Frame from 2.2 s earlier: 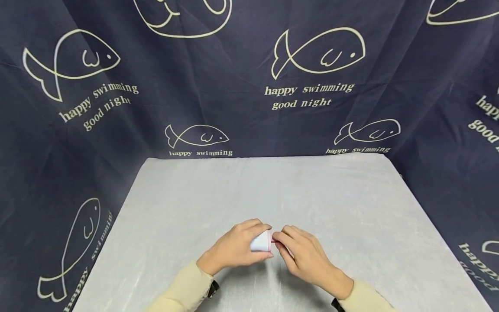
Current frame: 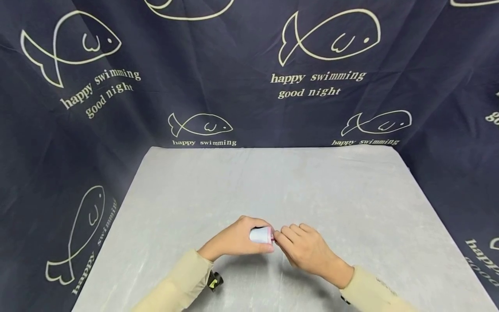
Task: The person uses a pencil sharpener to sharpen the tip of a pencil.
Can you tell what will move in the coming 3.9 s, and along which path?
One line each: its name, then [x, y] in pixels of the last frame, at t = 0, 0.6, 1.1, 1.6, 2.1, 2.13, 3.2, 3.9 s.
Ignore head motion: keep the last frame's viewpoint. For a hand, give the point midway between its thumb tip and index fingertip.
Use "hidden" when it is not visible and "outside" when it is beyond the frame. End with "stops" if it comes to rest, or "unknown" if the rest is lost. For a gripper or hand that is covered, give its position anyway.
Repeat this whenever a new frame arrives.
pale blue and pink pencil sharpener: [261, 235] [266, 235] [263, 229] [265, 235] [266, 237] [266, 237] [258, 248] [256, 234]
left hand: [279, 244] [279, 238] [279, 235] [282, 241] [281, 241] [281, 241] [272, 253] [274, 243]
right hand: [283, 236] [281, 238] [283, 230] [282, 236] [283, 240] [283, 240] [273, 255] [278, 235]

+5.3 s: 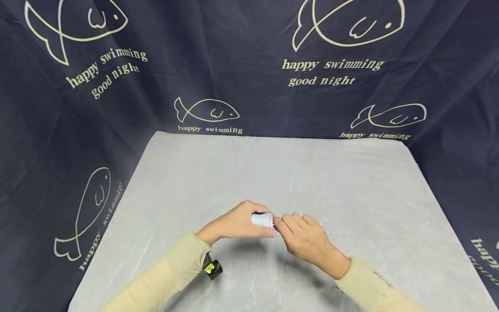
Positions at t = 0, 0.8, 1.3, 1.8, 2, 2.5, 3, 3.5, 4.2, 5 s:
pale blue and pink pencil sharpener: [263, 220] [266, 220] [260, 215] [265, 227] [269, 234] [267, 215] [264, 212] [269, 220] [271, 225] [265, 213]
red striped pencil: [275, 225] [283, 221] [273, 220] [284, 226] [281, 235] [283, 216] [277, 215] [282, 221] [288, 224] [277, 216]
left hand: [280, 232] [280, 224] [276, 226] [281, 236] [279, 235] [280, 218] [281, 218] [284, 228] [283, 226] [282, 222]
right hand: [284, 222] [283, 224] [284, 218] [279, 234] [284, 240] [283, 217] [284, 214] [280, 222] [284, 226] [285, 215]

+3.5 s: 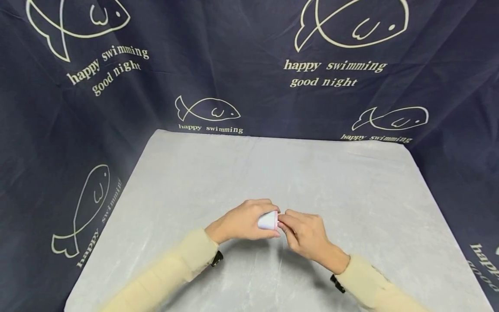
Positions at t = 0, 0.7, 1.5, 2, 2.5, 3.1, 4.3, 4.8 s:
pale blue and pink pencil sharpener: [268, 221] [270, 226] [264, 214] [270, 226] [264, 214] [270, 234] [271, 230] [280, 238]
right hand: [280, 223] [284, 228] [285, 216] [284, 229] [287, 216] [286, 239] [281, 237] [288, 247]

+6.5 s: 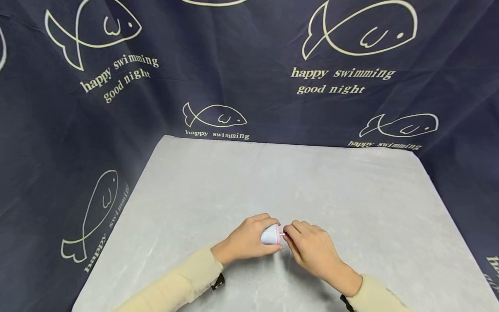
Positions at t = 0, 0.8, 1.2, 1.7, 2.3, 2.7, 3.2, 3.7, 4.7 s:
pale blue and pink pencil sharpener: [271, 235] [269, 231] [276, 244] [270, 224] [274, 235] [278, 235] [268, 218] [272, 224] [271, 221]
red striped pencil: [283, 234] [281, 236] [282, 232] [283, 227] [292, 235] [292, 232] [281, 221] [286, 227] [284, 224]
left hand: [286, 239] [286, 243] [289, 244] [287, 236] [290, 241] [290, 237] [285, 226] [288, 233] [287, 229]
right hand: [289, 235] [288, 239] [292, 250] [293, 229] [286, 241] [290, 239] [289, 221] [287, 228] [291, 225]

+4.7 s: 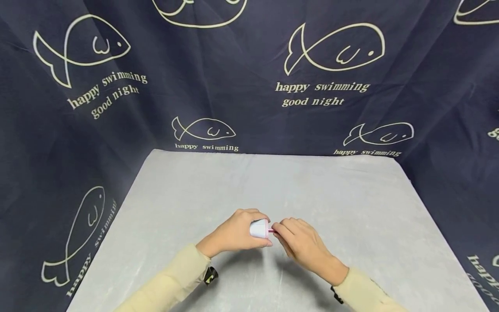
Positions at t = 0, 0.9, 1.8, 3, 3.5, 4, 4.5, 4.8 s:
pale blue and pink pencil sharpener: [260, 229] [266, 238] [262, 223] [254, 233] [267, 241] [261, 231] [261, 239] [267, 248]
red striped pencil: [272, 231] [279, 234] [277, 226] [270, 231] [280, 241] [275, 235] stops
left hand: [275, 236] [276, 233] [278, 231] [272, 238] [280, 249] [278, 242] [278, 249] [280, 247]
right hand: [278, 231] [278, 242] [278, 226] [279, 231] [280, 248] [280, 236] [276, 242] [281, 253]

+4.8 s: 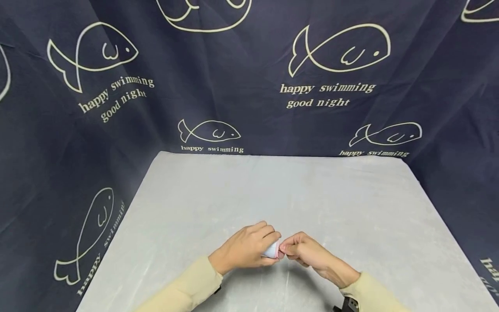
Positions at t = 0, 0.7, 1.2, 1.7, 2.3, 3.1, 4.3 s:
pale blue and pink pencil sharpener: [272, 250] [265, 230] [266, 234] [271, 241] [265, 234] [276, 247] [271, 248]
red striped pencil: [279, 239] [279, 230] [280, 234] [286, 238] [279, 234] [289, 242] [284, 245]
left hand: [284, 248] [281, 235] [282, 238] [285, 245] [282, 240] [284, 249] [283, 248]
right hand: [286, 254] [285, 233] [282, 237] [286, 245] [285, 237] [285, 249] [287, 251]

